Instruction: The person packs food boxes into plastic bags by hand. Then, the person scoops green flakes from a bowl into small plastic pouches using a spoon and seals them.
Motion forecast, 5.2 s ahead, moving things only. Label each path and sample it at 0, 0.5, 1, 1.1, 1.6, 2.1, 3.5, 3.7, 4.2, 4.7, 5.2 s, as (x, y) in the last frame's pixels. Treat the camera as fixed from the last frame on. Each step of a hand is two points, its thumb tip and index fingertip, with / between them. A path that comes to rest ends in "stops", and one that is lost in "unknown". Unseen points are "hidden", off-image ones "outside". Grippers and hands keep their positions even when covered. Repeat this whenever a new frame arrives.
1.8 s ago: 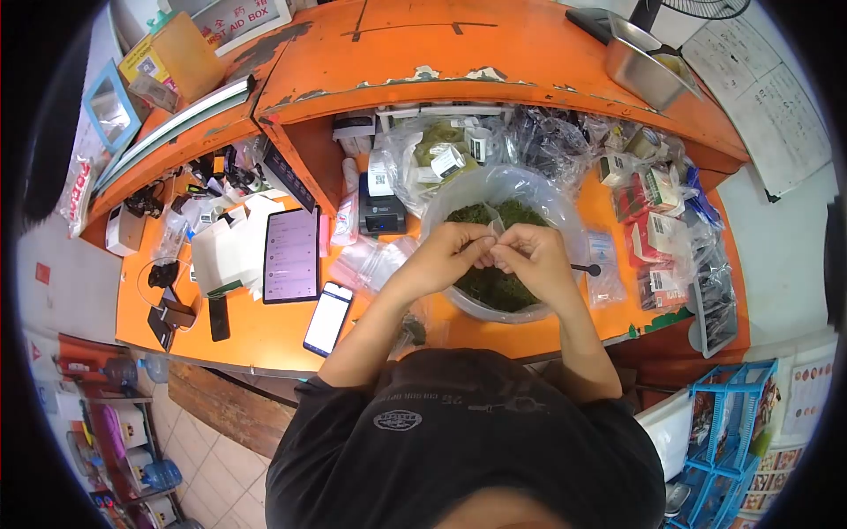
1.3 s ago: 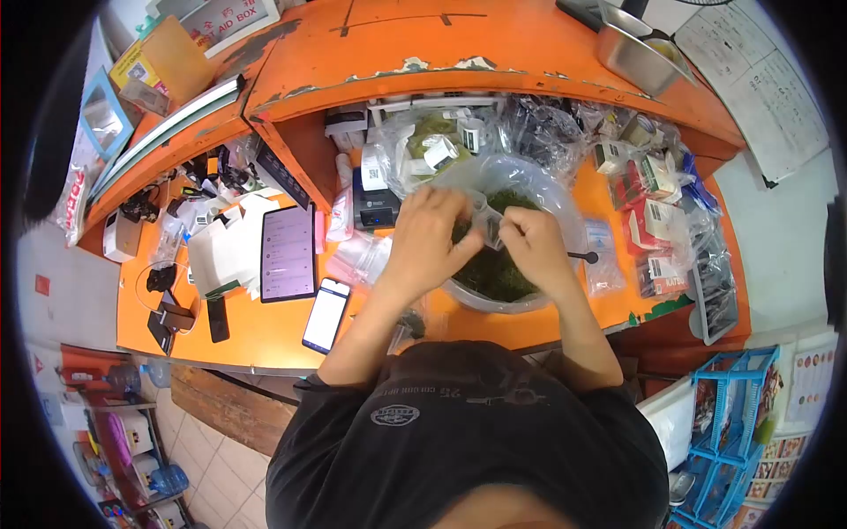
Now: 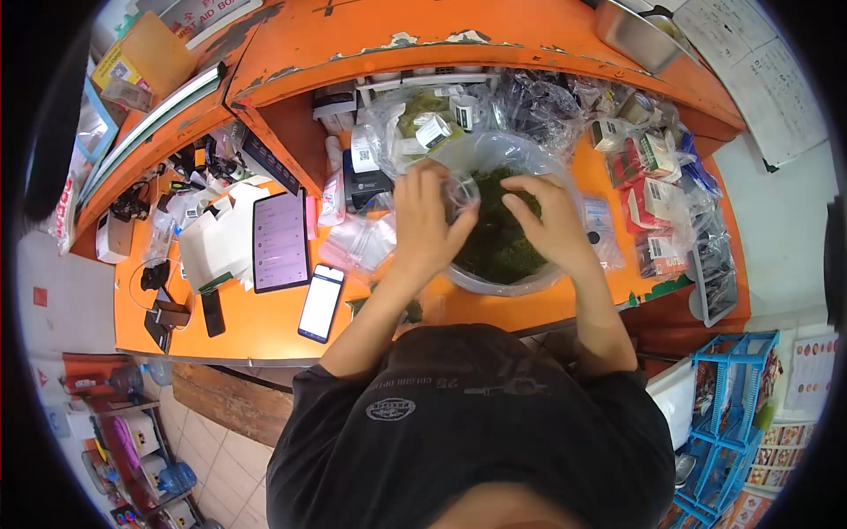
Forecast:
small clear zip pouch: (459, 194) (421, 190) (424, 190) (424, 189) (479, 203) (482, 213) (490, 213) (487, 219) (349, 229) (418, 306) (418, 306)
small clear zip pouch: hidden hidden hidden hidden hidden hidden hidden hidden hidden (378, 193) (471, 202)
long black spoon: (588, 237) (531, 221) (518, 237) (520, 238) (557, 189) (544, 211) (561, 230) stops
left hand: (471, 207)/(447, 174) (449, 199)/(416, 162) (450, 200)/(424, 158) (448, 198)/(426, 157) (491, 218)/(490, 186) (498, 218)/(497, 184) (485, 195)/(484, 188) (487, 199)/(487, 198) (344, 188)/(345, 189) (380, 187)/(376, 182) (459, 208)/(455, 202)
right hand: (510, 200)/(512, 195) (511, 225)/(501, 219) (501, 240)/(490, 241) (502, 239)/(491, 240) (555, 194)/(543, 195) (536, 211)/(530, 201) (498, 203)/(499, 196) (494, 203)/(497, 201) (523, 201)/(525, 206) (525, 199)/(525, 201) (483, 211)/(484, 211)

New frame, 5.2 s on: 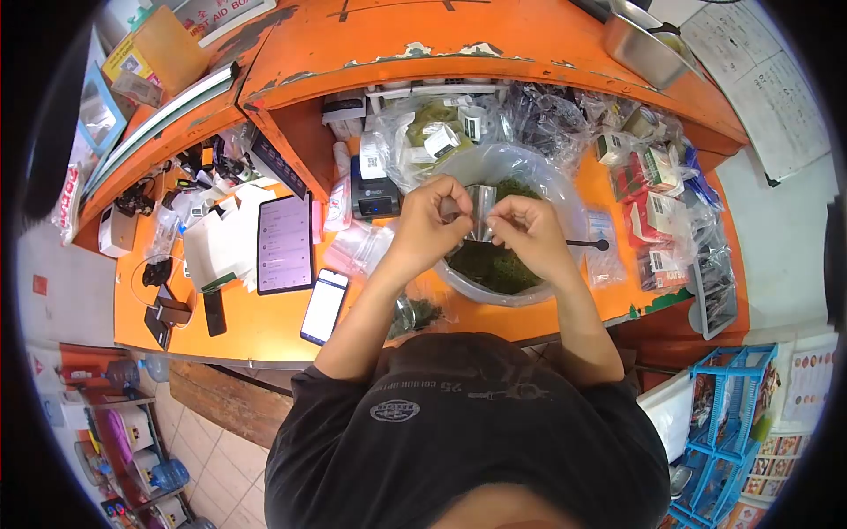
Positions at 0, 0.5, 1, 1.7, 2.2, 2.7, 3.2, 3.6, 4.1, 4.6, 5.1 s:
small clear zip pouch: (479, 213) (496, 204) (488, 233) (468, 206) (447, 199) (438, 194) (494, 220) (488, 224) (498, 216) (489, 230) (485, 229)
long black spoon: (566, 242) (566, 242) (566, 242) (566, 242) (563, 249) (531, 253) (561, 206) (550, 227) (590, 260) stops
left hand: (467, 219)/(464, 212) (489, 220)/(484, 225) (499, 259)/(495, 201) (480, 218)/(456, 180) (467, 210)/(441, 172) (456, 202)/(438, 162) (501, 235)/(505, 210) (500, 229)/(502, 198) (507, 231)/(493, 188) (485, 207)/(487, 191) (478, 207)/(479, 207)
right hand: (491, 222)/(491, 222) (495, 225)/(500, 232) (494, 232)/(503, 239) (526, 219)/(527, 207) (547, 257)/(540, 254) (521, 254)/(512, 247) (554, 213)/(547, 204) (534, 227)/(532, 220) (523, 228)/(518, 218) (518, 215)/(518, 205) (503, 225)/(505, 223)

